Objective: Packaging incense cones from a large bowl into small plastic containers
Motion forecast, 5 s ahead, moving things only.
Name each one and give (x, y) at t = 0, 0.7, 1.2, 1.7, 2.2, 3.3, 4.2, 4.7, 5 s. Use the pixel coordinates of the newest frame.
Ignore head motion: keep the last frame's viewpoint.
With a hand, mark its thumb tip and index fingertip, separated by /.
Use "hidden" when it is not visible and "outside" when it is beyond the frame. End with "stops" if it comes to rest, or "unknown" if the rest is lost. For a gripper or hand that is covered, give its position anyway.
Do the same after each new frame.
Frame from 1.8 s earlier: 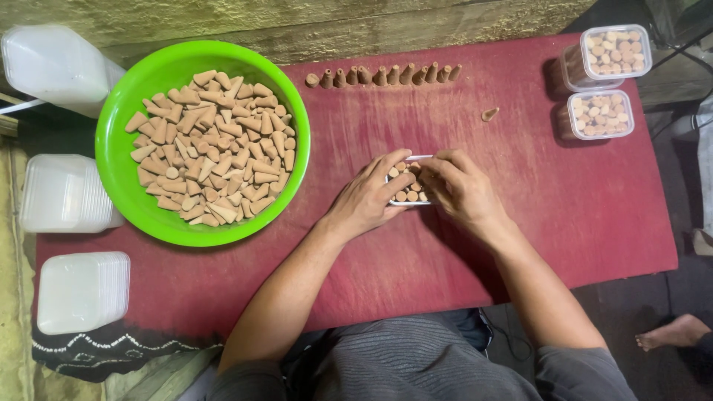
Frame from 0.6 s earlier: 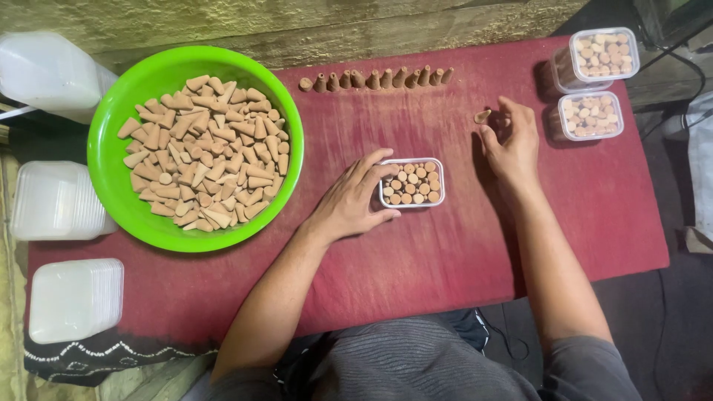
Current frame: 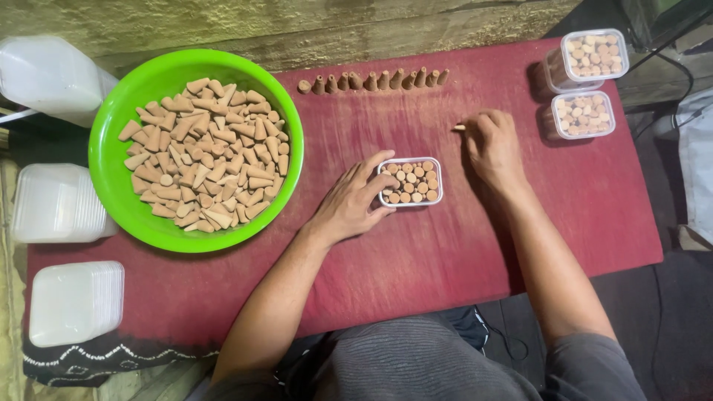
small clear plastic container of incense cones: (410, 182) (406, 184) (407, 184) (407, 184) (407, 184) (404, 184) (376, 195) stops
tan incense cone: (460, 128) (418, 183) (407, 185) (397, 187) (407, 181) hidden hidden hidden hidden
left hand: (392, 211)/(397, 187) (389, 214)/(388, 180) (390, 210)/(394, 184) (387, 207)/(393, 179) (388, 207)/(394, 178) (393, 211)/(395, 174) (367, 223)/(367, 187) (366, 220)/(374, 201) (364, 219)/(372, 203)
right hand: (470, 135)/(467, 124) (421, 184)/(422, 167) (402, 193)/(400, 191) (402, 189)/(401, 190) (406, 182)/(408, 170) (399, 185)/(399, 147) (386, 217)/(372, 196) stops

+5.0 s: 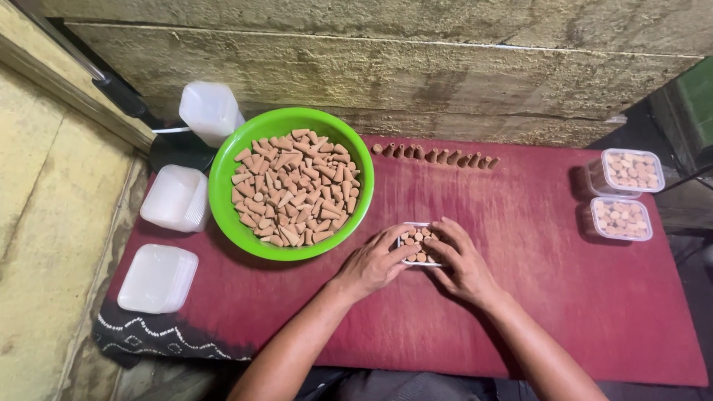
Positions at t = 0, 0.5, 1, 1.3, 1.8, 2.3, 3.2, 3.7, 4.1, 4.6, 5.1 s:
small clear plastic container of incense cones: (422, 244) (421, 243) (421, 245) (408, 249) (407, 248) (408, 247) (384, 254) (381, 256) (380, 254) (381, 257) (375, 254)
left hand: (408, 264)/(419, 251) (408, 260)/(417, 252) (403, 263)/(412, 253) (394, 267)/(393, 250) (397, 259)/(395, 220) (394, 272)/(393, 220) (368, 280)/(365, 226) (366, 283)/(361, 226) (362, 279)/(361, 232) (362, 277)/(361, 235) (305, 275)/(305, 280)
right hand: (428, 264)/(424, 241) (430, 265)/(421, 242) (447, 258)/(435, 205) (452, 211)/(445, 165) (421, 276)/(412, 244) (421, 268)/(410, 238) (402, 273)/(395, 240) (399, 272)/(397, 237) (406, 279)/(402, 228) (402, 258)/(396, 229) (422, 221)/(425, 230)

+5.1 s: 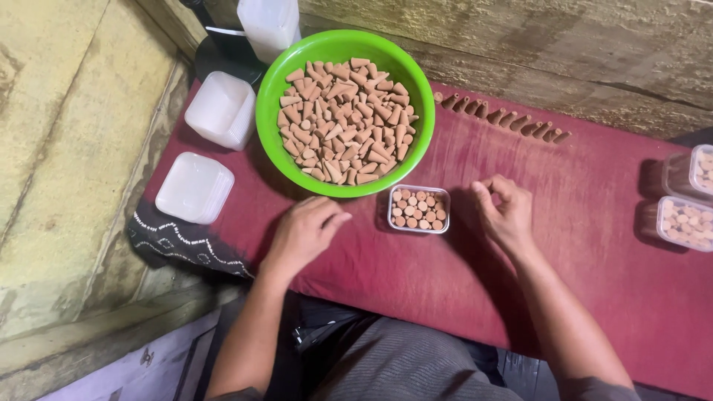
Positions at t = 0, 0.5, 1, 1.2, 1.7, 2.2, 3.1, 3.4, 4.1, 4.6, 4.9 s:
tan incense cone: hidden hidden hidden hidden (415, 103) (447, 201) (433, 208) (433, 205) hidden hidden hidden
left hand: (345, 217)/(343, 222) (304, 147)/(319, 142) (303, 149)/(314, 143) (300, 149)/(313, 146) (307, 143)/(318, 138) (409, 229)/(415, 207) (409, 229)/(419, 200) (409, 229)/(419, 199) (409, 230)/(411, 201) (408, 227)/(414, 202) (408, 227)/(417, 201)
right hand: (474, 185)/(474, 195) (391, 90)/(383, 87) (375, 85)/(352, 69) (382, 82)/(360, 64) (417, 107)/(420, 93) (452, 205)/(451, 189) (438, 207)/(435, 199) (439, 208)/(435, 202) (432, 212)/(428, 214) (429, 213)/(435, 205) (432, 208)/(438, 202)

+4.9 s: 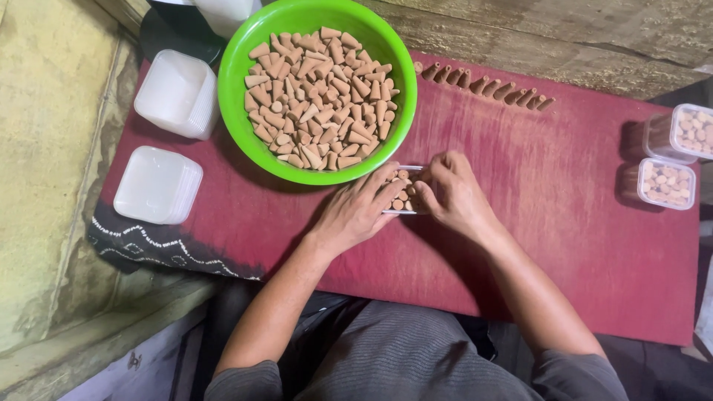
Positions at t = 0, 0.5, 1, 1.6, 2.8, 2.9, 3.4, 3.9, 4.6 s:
left hand: (396, 209)/(405, 182) (395, 209)/(406, 186) (395, 207)/(405, 183) (393, 206)/(404, 181) (411, 205)/(412, 173) (407, 195)/(413, 172) (408, 192)/(409, 177) (407, 188)/(408, 177) (407, 215)/(410, 183)
right hand: (419, 188)/(426, 181) (413, 195)/(417, 184) (410, 195)/(420, 186) (416, 192)/(420, 182) (409, 195)/(414, 181) (409, 194)/(415, 181) (415, 189)/(415, 176) (415, 193)/(416, 179) (411, 185)/(416, 148)

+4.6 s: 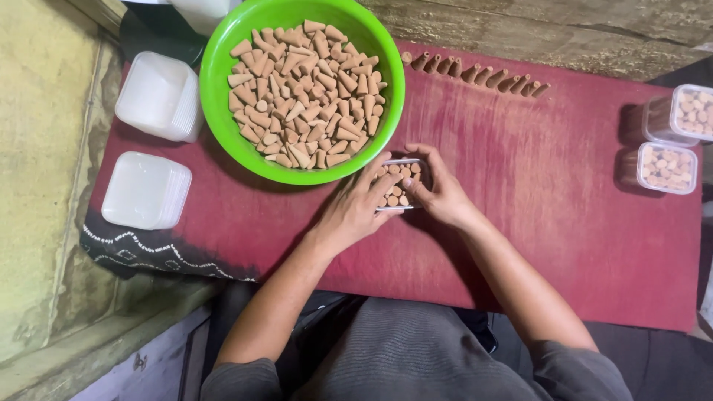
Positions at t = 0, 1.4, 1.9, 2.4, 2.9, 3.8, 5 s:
small clear plastic container of incense cones: (401, 185) (450, 171) (451, 172) (449, 164) (446, 162) (425, 191) (414, 191)
left hand: (399, 210)/(400, 178) (434, 161)/(439, 129) (438, 169)/(442, 130) (438, 166)/(436, 128) (437, 165)/(433, 128) (427, 212)/(427, 173) (245, 112)/(256, 97)
right hand: (402, 180)/(406, 142) (458, 166)/(461, 139) (458, 164)/(463, 142) (482, 165)/(472, 134) (476, 166)/(475, 131) (469, 197)/(459, 194) (368, 84)/(372, 76)

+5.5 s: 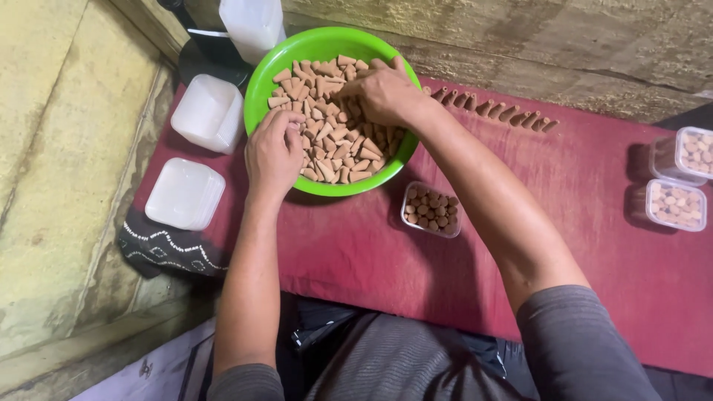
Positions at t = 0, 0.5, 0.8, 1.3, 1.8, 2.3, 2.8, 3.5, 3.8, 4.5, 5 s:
small clear plastic container of incense cones: (431, 209) (431, 209) (431, 209) (431, 209) (431, 209) (437, 210) (436, 210) (435, 211) (435, 211) (444, 212) (458, 215)
tan incense cone: hidden hidden hidden (363, 93) (474, 180) (465, 222) (449, 228) hidden hidden (478, 208) (494, 216)
left hand: (289, 128)/(299, 124) (290, 128)/(299, 124) (289, 129)/(298, 126) (293, 127)/(300, 127) (332, 165)/(340, 171) (434, 245)/(454, 204) (428, 232)/(437, 219) (428, 229)/(431, 221) (424, 232)/(434, 217) (435, 237)/(448, 187) (448, 235)/(443, 214)
right hand: (368, 98)/(338, 95) (372, 89)/(351, 93) (363, 86)/(350, 93) (368, 102)/(354, 89) (475, 186)/(475, 163) (462, 227)/(465, 214) (452, 232)/(452, 223) (452, 235)/(450, 229) (456, 230)/(457, 224) (485, 209)/(484, 193) (499, 222)/(508, 212)

